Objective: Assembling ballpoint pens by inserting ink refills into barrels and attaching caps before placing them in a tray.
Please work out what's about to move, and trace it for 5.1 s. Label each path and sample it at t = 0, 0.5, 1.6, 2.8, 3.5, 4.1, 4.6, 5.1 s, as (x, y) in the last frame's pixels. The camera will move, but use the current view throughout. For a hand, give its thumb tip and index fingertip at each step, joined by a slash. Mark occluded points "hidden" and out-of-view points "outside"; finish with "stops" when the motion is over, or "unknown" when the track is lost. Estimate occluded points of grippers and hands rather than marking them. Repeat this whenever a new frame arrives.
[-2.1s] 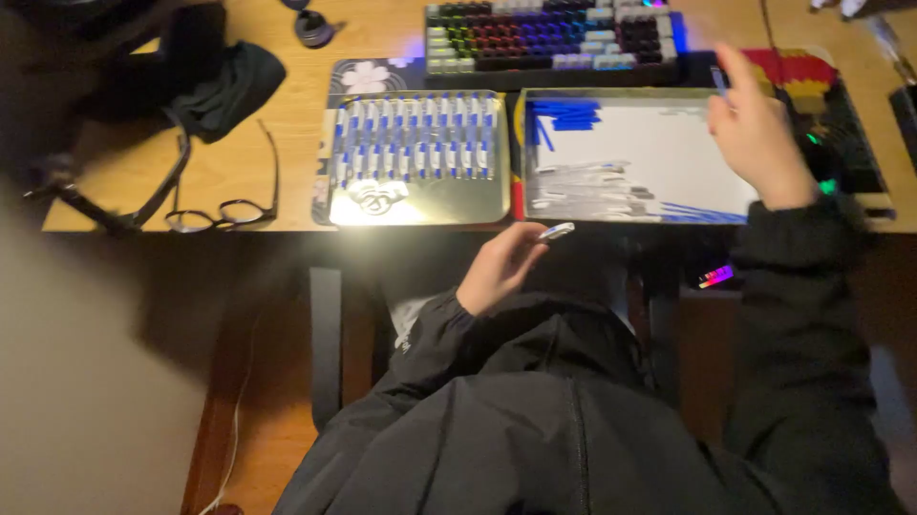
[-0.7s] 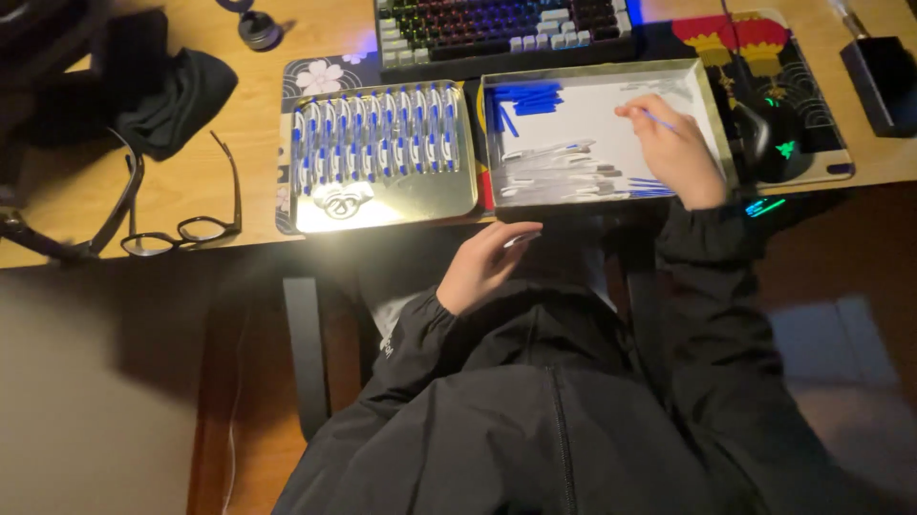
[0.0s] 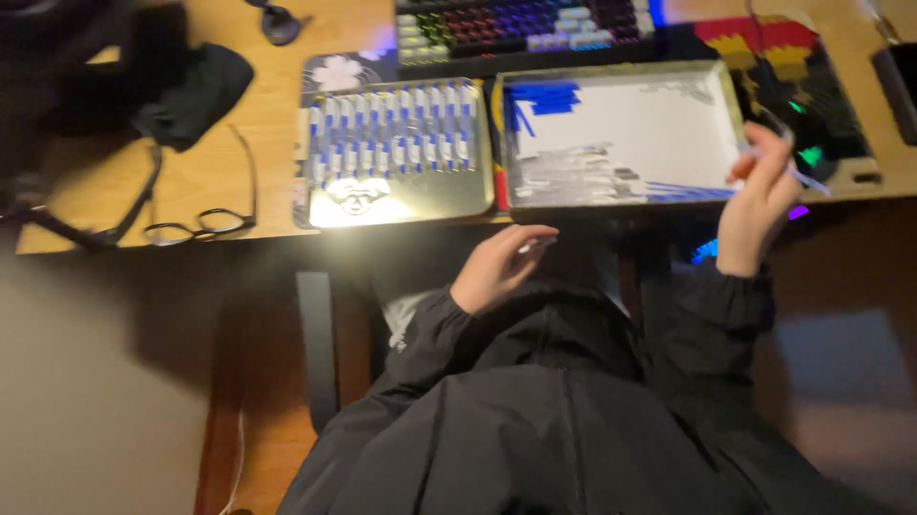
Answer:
clear pen barrel with white clip: (536, 245) (531, 251) (529, 248) (522, 241) (506, 240) (507, 244) (504, 227) (511, 234)
thin blue ink refill: (800, 176) (602, 233) (574, 234) (558, 226) hidden hidden hidden hidden
blue pen plunger cap: hidden hidden hidden hidden hidden hidden (552, 117) (549, 228)
left hand: (539, 253)/(555, 235) (540, 256)/(549, 236) (541, 253)/(552, 236) (541, 242)/(538, 233) (536, 235)/(533, 227) (539, 241)/(532, 239) (522, 224)/(520, 213) (533, 234)/(531, 218)
right hand: (781, 143)/(744, 131) (596, 214)/(565, 242) (611, 212)/(599, 219) (582, 242)/(601, 180) (539, 130)/(543, 139) (547, 112)/(549, 127) (550, 135)/(550, 126) (551, 241)/(544, 224)

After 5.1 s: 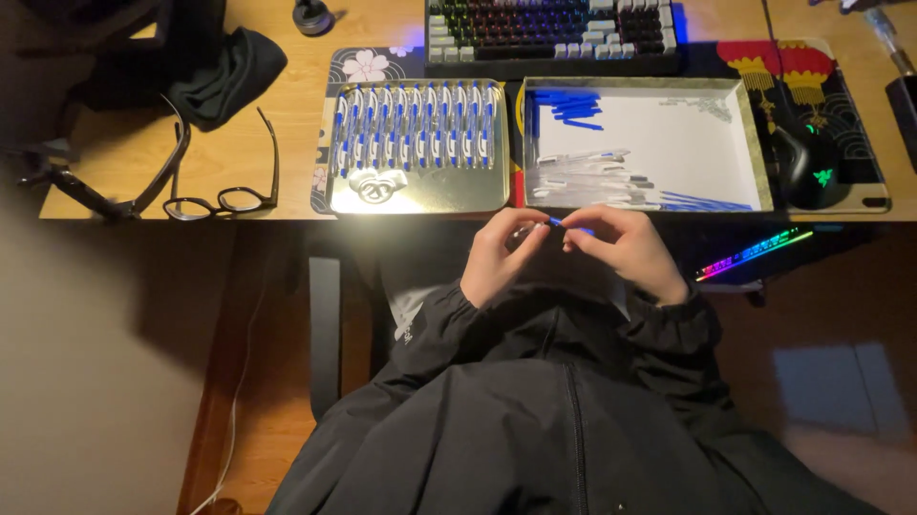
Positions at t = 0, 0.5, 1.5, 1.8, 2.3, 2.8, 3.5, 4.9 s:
clear pen barrel with white clip: (527, 230) (537, 234) (567, 222) (569, 217) (569, 216) (547, 215) (533, 215) (360, 105)
blue pen plunger cap: (565, 226) (567, 224) (568, 222) (573, 219) (564, 222) (565, 215) (565, 205) hidden
left hand: (548, 231)/(548, 216) (554, 235)/(555, 222) (561, 230)/(559, 220) (564, 227)/(564, 219) (563, 234)/(557, 211) (539, 224)/(545, 213) (531, 219)/(538, 206) (362, 118)/(364, 123)
right hand: (566, 239)/(560, 222) (563, 227)/(555, 222) (574, 224)/(572, 215) (580, 216)/(574, 210) (570, 217)/(565, 212) (566, 208)/(561, 202) (566, 212)/(558, 184) (610, 208)/(596, 194)

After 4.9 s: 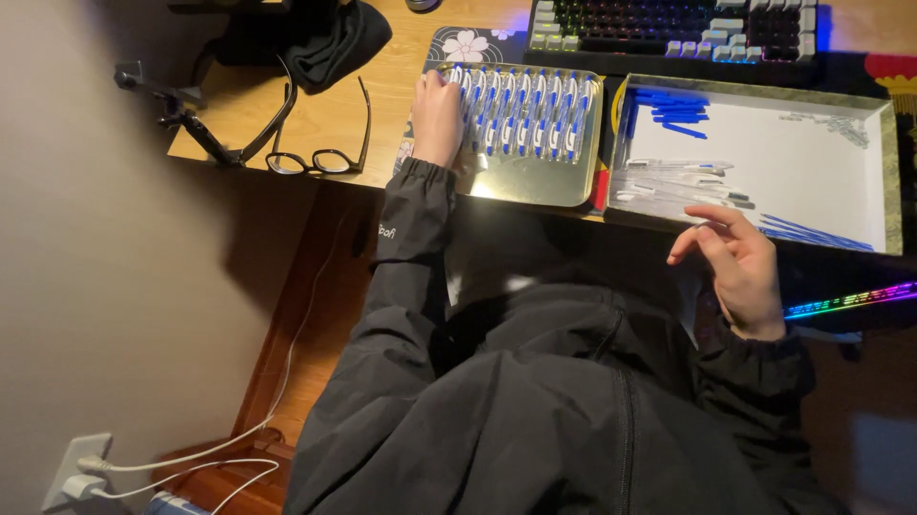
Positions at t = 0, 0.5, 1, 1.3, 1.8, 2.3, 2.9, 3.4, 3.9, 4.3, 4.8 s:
clear pen barrel with white clip: (454, 89) (452, 108) stops
clear pen barrel with white clip: hidden hidden hidden (707, 160) (633, 227) (645, 233) (596, 226) (618, 244) (619, 236) stops
small metal spring: hidden hidden hidden hidden hidden hidden (736, 155) (637, 241) hidden hidden hidden
left hand: (452, 101)/(453, 106) (590, 122)/(587, 120) (646, 146)/(649, 148) (670, 173)/(660, 161) (604, 240)/(595, 232) (612, 245)/(606, 233) (605, 245)/(601, 231) (628, 254)/(624, 233) (624, 248)/(627, 227) (624, 249)/(624, 228) (616, 244)/(620, 229)
right hand: (699, 230)/(685, 212) (740, 218)/(720, 215) (757, 201)/(734, 203) (779, 148)/(799, 118) (774, 158)/(794, 125) (800, 143)/(790, 153) (750, 172)/(741, 153) (642, 247)/(635, 239) (648, 245)/(640, 233) (642, 246)/(635, 236) (781, 206)/(788, 199)

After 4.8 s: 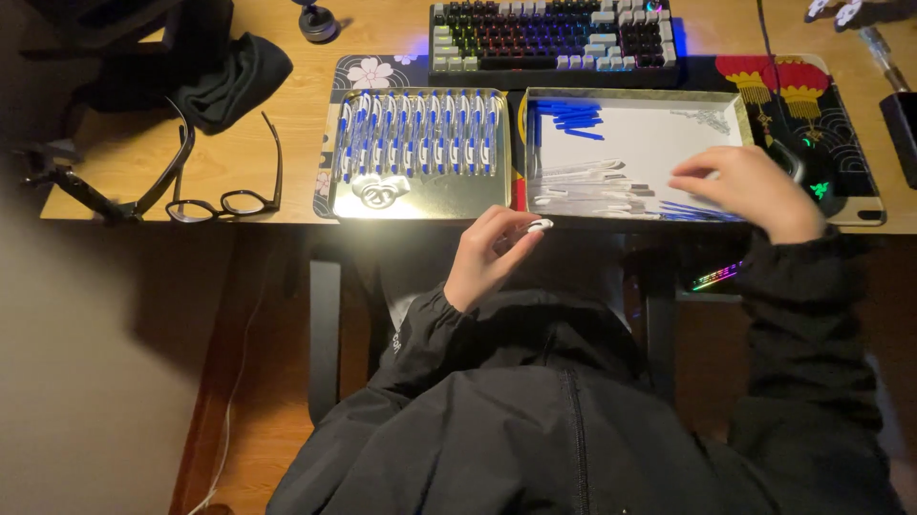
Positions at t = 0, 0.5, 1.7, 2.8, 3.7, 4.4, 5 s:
clear pen barrel with white clip: (536, 226) (540, 228) (543, 236) (535, 251) (516, 241) stops
thin blue ink refill: hidden (702, 218) (675, 179) (606, 241) hidden hidden hidden
blue pen plunger cap: (585, 134) (585, 134) (585, 134) (585, 134) (585, 134) (574, 151) (564, 167)
left hand: (538, 237)/(539, 223) (543, 236)/(543, 226) (548, 245)/(554, 227) (551, 256)/(549, 248) (543, 241)/(548, 227) (552, 247)/(555, 235) (544, 242)/(546, 228)
right hand: (670, 184)/(676, 178) (695, 212)/(697, 221) (684, 189)/(665, 191) (580, 244)/(564, 245) (566, 144)/(561, 128) (588, 141)/(585, 141) (576, 164)/(570, 150)

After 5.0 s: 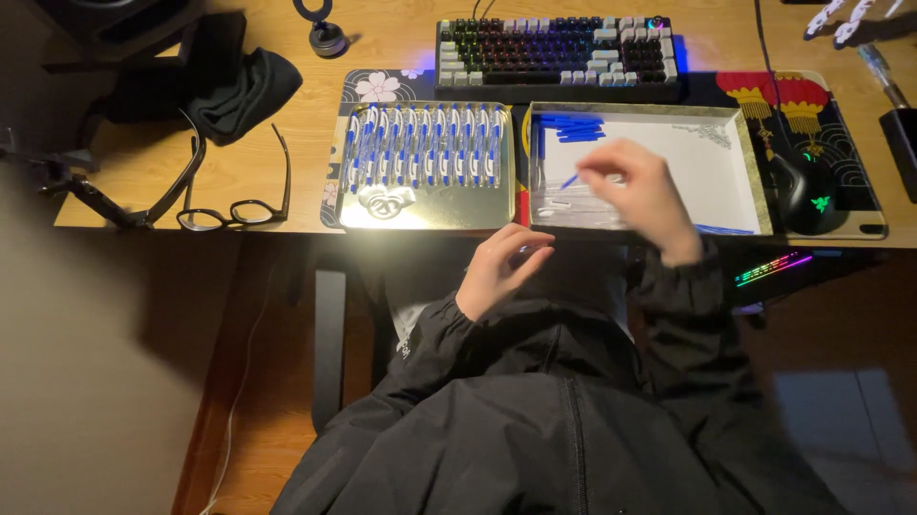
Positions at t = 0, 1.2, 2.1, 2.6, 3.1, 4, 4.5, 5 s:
blue pen plunger cap: (570, 180) (558, 243) (559, 243) (557, 241) (558, 243) (558, 242) (552, 243) (544, 246)
right hand: (582, 177)/(576, 163) (571, 243)/(567, 235) (569, 244)/(565, 230) (564, 238)/(566, 225) (566, 239)/(565, 230) (568, 239)/(571, 229) (556, 246)/(559, 237) (549, 251)/(549, 243)

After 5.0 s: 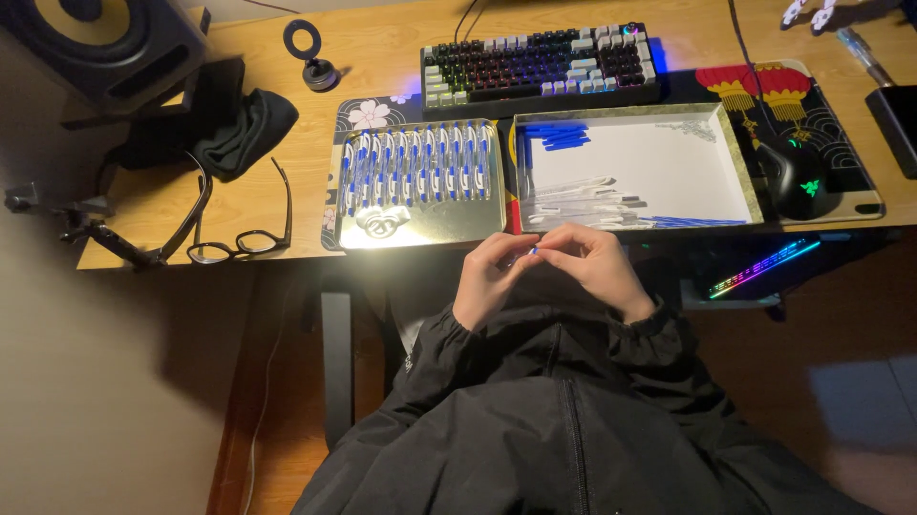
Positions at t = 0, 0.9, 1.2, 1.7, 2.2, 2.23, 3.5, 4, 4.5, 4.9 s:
clear pen barrel with white clip: (521, 256) (527, 257) (542, 256) (551, 262) (452, 199) (449, 198) (370, 170) (370, 167) stops
left hand: (543, 258)/(541, 238) (547, 265)/(542, 238) (541, 263)/(543, 252) (547, 267)/(549, 257) (437, 219)/(454, 212) (417, 205)/(431, 199) (370, 180)/(364, 165) (370, 179)/(367, 184) (516, 191)/(508, 206) (556, 178)/(561, 181)
right hand: (538, 255)/(537, 247) (541, 264)/(534, 250) (551, 259)/(543, 247) (562, 274)/(568, 195) (610, 238)/(605, 185) (616, 234)/(613, 185) (655, 218)/(652, 202) (666, 214)/(661, 199) (657, 158)/(649, 163) (728, 129)/(742, 159)

